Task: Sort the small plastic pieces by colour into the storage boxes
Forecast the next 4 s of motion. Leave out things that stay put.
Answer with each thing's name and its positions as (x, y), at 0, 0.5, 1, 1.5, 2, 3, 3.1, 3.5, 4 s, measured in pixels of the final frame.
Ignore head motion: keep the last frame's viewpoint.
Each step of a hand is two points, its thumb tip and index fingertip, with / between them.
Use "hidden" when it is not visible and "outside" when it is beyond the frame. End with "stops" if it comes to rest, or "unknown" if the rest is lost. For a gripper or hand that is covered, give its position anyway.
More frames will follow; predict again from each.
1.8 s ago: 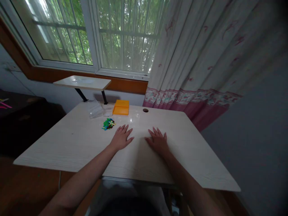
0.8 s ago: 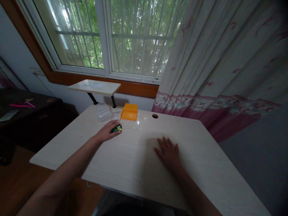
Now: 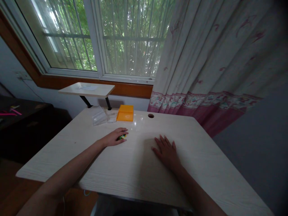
pile of small coloured plastic pieces: (122, 137) (143, 151) (139, 148) (141, 148) (143, 148) (139, 149) stops
orange hinged storage box: (126, 113) (126, 113) (126, 113) (126, 113) (126, 113) (126, 113) (126, 113) (136, 120) (158, 123)
left hand: (125, 141)/(129, 134) (147, 158)/(153, 150) (138, 141)/(137, 130) (143, 153)/(146, 141) (147, 156)/(149, 144) (140, 144)/(143, 137) (133, 133)/(136, 130) (116, 123)/(115, 116) (105, 120)/(101, 113)

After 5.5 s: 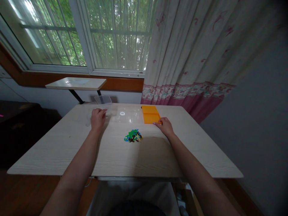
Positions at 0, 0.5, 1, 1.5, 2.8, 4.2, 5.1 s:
clear hinged storage box: (104, 104) (133, 115) (134, 114) (135, 116) (137, 116) (142, 117) (141, 117)
clear hinged storage box: (89, 119) (89, 119) (89, 119) (89, 119) (102, 112) (128, 117) (140, 117)
clear hinged storage box: hidden (93, 110) (93, 110) (93, 110) (93, 110) (93, 110) (105, 104)
left hand: (105, 113)/(106, 110) (132, 124)/(134, 118) (131, 123)/(134, 120) (130, 123)/(133, 122) (106, 116)/(108, 113) (120, 119)/(125, 114) (108, 114)/(111, 111)
right hand: (154, 122)/(159, 123) (153, 123)/(157, 123) (153, 123)/(157, 123) (154, 123)/(157, 123) (147, 127)/(145, 121) (149, 124)/(147, 122) (150, 124)/(147, 122)

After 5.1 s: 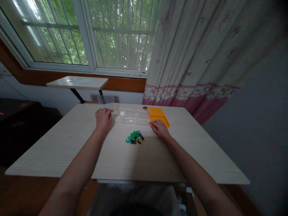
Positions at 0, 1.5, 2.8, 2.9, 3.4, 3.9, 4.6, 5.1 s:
orange hinged storage box: (158, 116) (167, 116) (168, 117) (168, 117) stops
clear hinged storage box: (143, 118) (153, 117) (154, 118) stops
clear hinged storage box: (107, 104) (130, 117) stops
small clear hinged box: hidden (110, 113) (116, 116) (116, 116) (117, 116) (119, 118) stops
left hand: (110, 115)/(113, 112) (111, 119)/(113, 114) (121, 127)/(121, 125) (121, 127)/(122, 125) (121, 127)/(123, 124) (132, 128)/(134, 123) (144, 145)/(144, 130) (139, 138)/(140, 128)
right hand: (152, 126)/(149, 123) (162, 126)/(159, 123) (164, 127)/(161, 124) (164, 127)/(162, 124) (165, 128)/(163, 127) (147, 131)/(143, 128) (145, 136)/(140, 135) (146, 130)/(143, 130)

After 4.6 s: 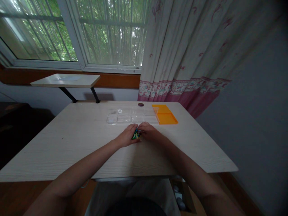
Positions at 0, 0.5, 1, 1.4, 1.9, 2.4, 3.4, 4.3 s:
left hand: (140, 142)/(139, 126) (135, 135)/(135, 125) (129, 142)/(130, 130) (129, 135)/(131, 132) (128, 131)/(132, 130) (125, 137)/(125, 135) (128, 135)/(127, 134) (128, 133)/(128, 133)

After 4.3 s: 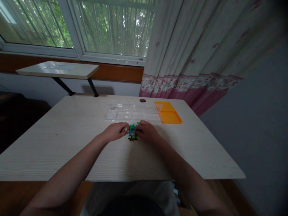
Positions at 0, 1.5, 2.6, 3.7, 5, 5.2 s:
left hand: (128, 132)/(128, 131) (130, 123)/(130, 125) (119, 115)/(120, 113) (132, 128)/(132, 126) (122, 117)/(123, 116) (122, 117)/(123, 116)
right hand: (136, 132)/(135, 131) (135, 127)/(134, 126) (136, 126)/(135, 127) (134, 125)/(134, 129) (135, 127)/(133, 127) (134, 128)/(133, 127)

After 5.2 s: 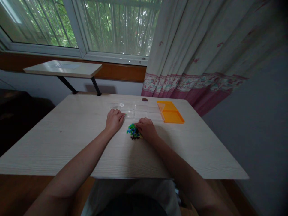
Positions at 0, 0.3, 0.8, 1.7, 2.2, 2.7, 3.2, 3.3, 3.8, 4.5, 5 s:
left hand: (125, 116)/(125, 115) (125, 116)/(126, 116) (124, 115)/(126, 114) (132, 120)/(130, 121) (127, 116)/(125, 118) stops
right hand: (136, 127)/(135, 126) (136, 127)/(135, 127) (137, 122)/(136, 124) (136, 124)/(135, 126) (132, 131)/(134, 123) (124, 140)/(129, 128) (134, 128)/(134, 126) (133, 128)/(133, 127) (134, 127)/(133, 126) (133, 127)/(133, 127) (133, 127)/(135, 126)

